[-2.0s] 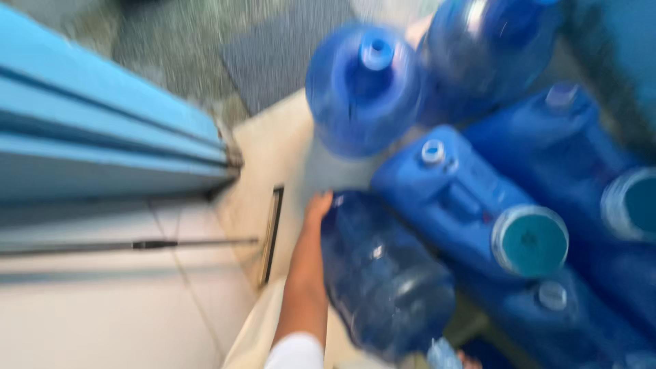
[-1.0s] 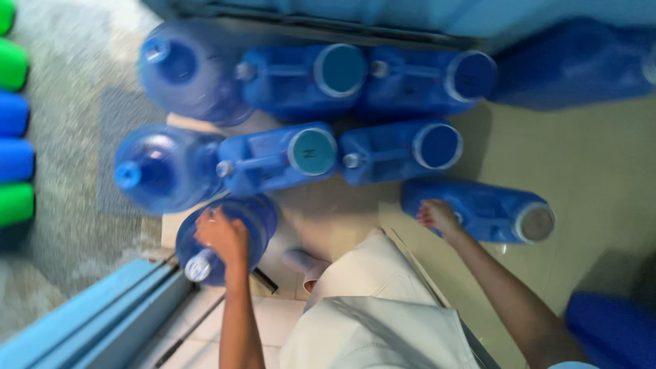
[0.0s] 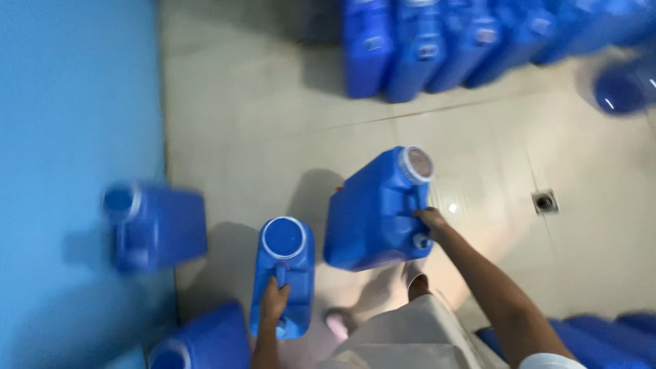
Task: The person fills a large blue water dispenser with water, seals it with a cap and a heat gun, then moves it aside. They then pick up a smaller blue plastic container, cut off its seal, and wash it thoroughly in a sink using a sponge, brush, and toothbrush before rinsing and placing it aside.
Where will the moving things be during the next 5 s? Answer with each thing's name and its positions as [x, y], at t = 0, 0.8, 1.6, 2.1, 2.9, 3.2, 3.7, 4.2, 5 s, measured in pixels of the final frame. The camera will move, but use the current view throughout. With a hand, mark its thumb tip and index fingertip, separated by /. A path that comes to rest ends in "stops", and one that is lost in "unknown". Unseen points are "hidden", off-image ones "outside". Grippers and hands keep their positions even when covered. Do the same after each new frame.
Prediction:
blue jerrycan with brown cap: [377, 210] [638, 164] [609, 93] hidden hidden hidden hidden hidden [646, 92]
blue jerrycan with blue cap: [283, 277] [539, 100] [584, 61] stops
blue jerrycan with teal cap marked N: outside outside outside outside outside outside outside [318, 244] [467, 97]
blue jerrycan with dark blue cap marked N: [203, 343] [203, 343] [203, 343] [203, 343] [203, 343] [214, 353] [256, 281] [411, 152] [525, 101]
left hand: [292, 274]/[278, 271] [555, 105]/[536, 98] [574, 70]/[553, 51] [387, 221]/[359, 223] outside outside outside [329, 239]/[312, 233] [484, 91]/[465, 90]
right hand: [408, 209]/[411, 211] outside [629, 76]/[642, 65] [456, 95]/[440, 89] outside outside [247, 267]/[242, 259] [403, 163]/[406, 151] [520, 99]/[525, 92]

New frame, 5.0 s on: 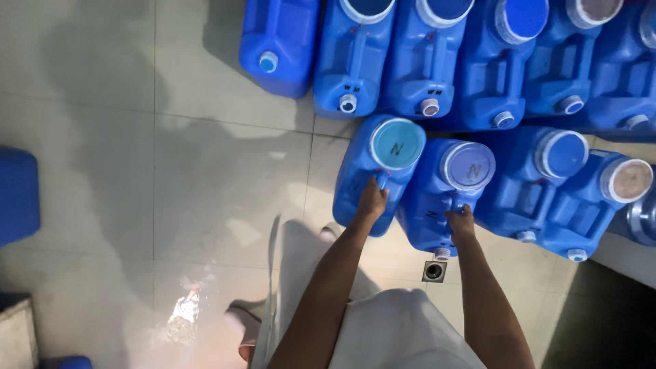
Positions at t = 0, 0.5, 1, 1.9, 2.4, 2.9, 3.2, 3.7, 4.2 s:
blue jerrycan with plain teal cap: outside outside outside outside [86, 341] [271, 203] [324, 183] [334, 179] hidden
round blue water bottle with blue cap: outside outside outside outside outside [120, 283] [201, 186] [252, 135] [255, 147]
left hand: [399, 176]/[381, 160] [240, 212]/[226, 192] outside outside outside [98, 325]/[67, 314] [194, 216]/[168, 193] [246, 151]/[221, 117] [55, 331]/[40, 322]
right hand: [436, 200]/[449, 189] [374, 176]/[388, 158] outside/[34, 368] outside outside/[26, 352] [236, 258]/[248, 223] [281, 220]/[301, 193] [293, 196]/[317, 177] [92, 237]/[80, 207]

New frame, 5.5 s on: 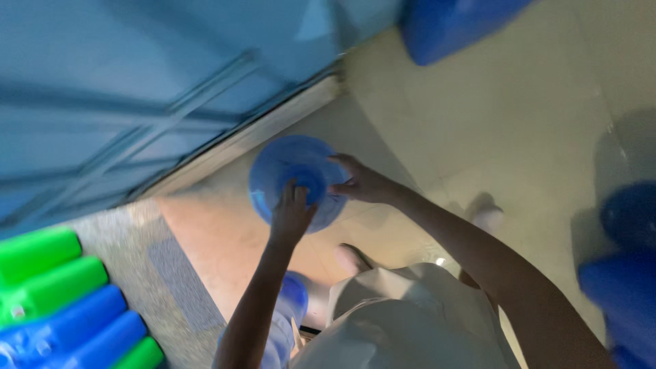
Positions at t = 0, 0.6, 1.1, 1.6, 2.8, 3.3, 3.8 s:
round pale blue water bottle with blue cap: [299, 184] outside outside outside hidden hidden hidden
blue jerrycan with blue cap and blue spout: [461, 26] [461, 26] outside outside outside outside outside
left hand: [317, 205]/[306, 189] [562, 75]/[573, 23] outside outside unknown
right hand: [330, 189]/[327, 157] outside outside outside outside outside outside

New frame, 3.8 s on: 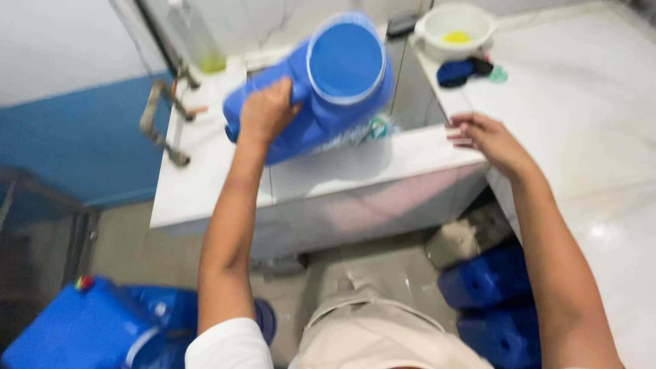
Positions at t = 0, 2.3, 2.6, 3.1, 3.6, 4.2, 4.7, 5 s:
blue jerrycan with blue cap and blue spout: [310, 94] [353, 128] [349, 126] [347, 128] [324, 129] [338, 122] [355, 116] [371, 134]
scissors with mint green handles: [492, 74] [492, 74] [492, 74] [492, 74] [492, 74] [492, 74] [497, 113] [503, 133]
white printed plastic cap seal: [346, 64] [371, 74] [369, 69] [356, 68] [305, 67] [347, 70] [395, 71] [415, 102]
left hand: [301, 101]/[286, 90] outside outside [334, 117]/[325, 109] [302, 106]/[297, 107] [321, 97]/[312, 94] [368, 100]/[354, 95] [388, 131]/[377, 125]
right hand: [462, 135]/[452, 127] [353, 79]/[361, 75] [350, 77]/[357, 73] [310, 59]/[312, 63] [295, 57]/[299, 59] [397, 41]/[397, 40] [509, 119]/[510, 114] [506, 142]/[508, 143]

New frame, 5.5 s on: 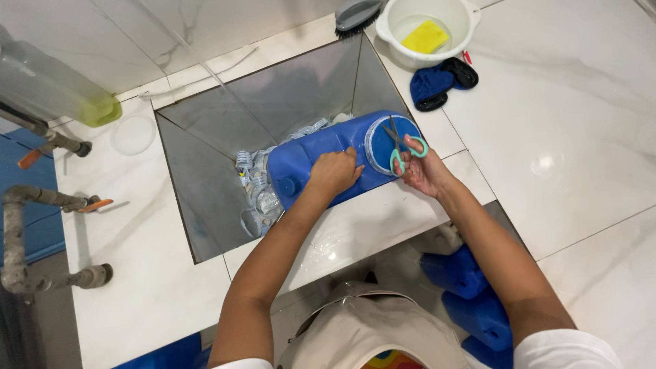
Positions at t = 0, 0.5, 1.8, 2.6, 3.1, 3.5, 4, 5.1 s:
blue jerrycan with blue cap and blue spout: [338, 164] [334, 164] [338, 165] [344, 165] [341, 164] [342, 164] [344, 167] [293, 139]
scissors with mint green handles: [402, 147] [408, 132] [403, 126] [380, 116] [365, 120] [361, 115] [338, 119] [489, 129]
white printed plastic cap seal: [394, 146] [391, 147] [392, 148] [393, 149] [390, 151] [390, 149] [387, 152] [400, 78]
left hand: [362, 168]/[348, 160] [359, 171]/[344, 165] [363, 171]/[348, 164] [363, 174]/[347, 167] [361, 174]/[345, 169] [360, 173]/[345, 168] [365, 173]/[350, 168] [286, 125]/[265, 130]
right hand: [411, 133]/[403, 164] [414, 113]/[404, 146] [413, 102]/[401, 128] [395, 124]/[393, 108] [385, 126]/[378, 111] [376, 125]/[368, 111] [357, 121]/[351, 109] [481, 100]/[483, 99]

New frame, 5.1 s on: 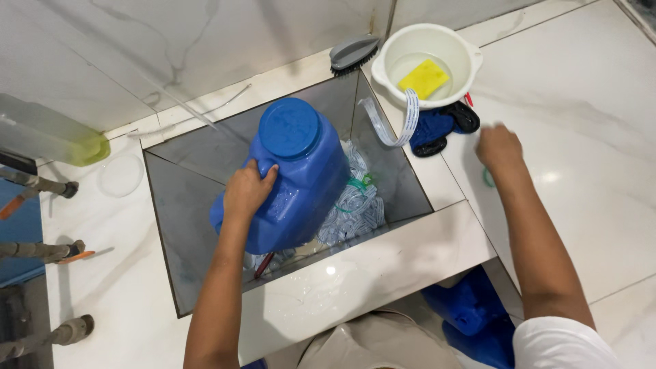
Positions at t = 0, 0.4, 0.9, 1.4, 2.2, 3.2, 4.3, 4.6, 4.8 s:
blue jerrycan with blue cap and blue spout: [284, 179] [280, 183] [283, 181] [281, 193] [255, 202] [265, 196] [339, 164] [352, 174] [360, 168]
yellow sponge: [423, 79] [399, 77] [282, 113] [267, 164] [246, 235] [272, 140] [343, 139] [352, 151] [350, 150]
left hand: [276, 166]/[255, 169] [274, 171]/[254, 180] [291, 160]/[271, 166] [283, 187]/[267, 189] [204, 205]/[206, 228] [214, 198]/[217, 208] [291, 244]/[290, 240] [280, 241]/[277, 234] [281, 248]/[280, 243]
right hand: [482, 137]/[484, 136] [395, 83]/[396, 66] [287, 128]/[277, 113] [245, 164]/[249, 157] [261, 235]/[247, 227] [276, 157]/[281, 137] [350, 152]/[368, 143] [361, 157]/[380, 152] [359, 156]/[384, 147]

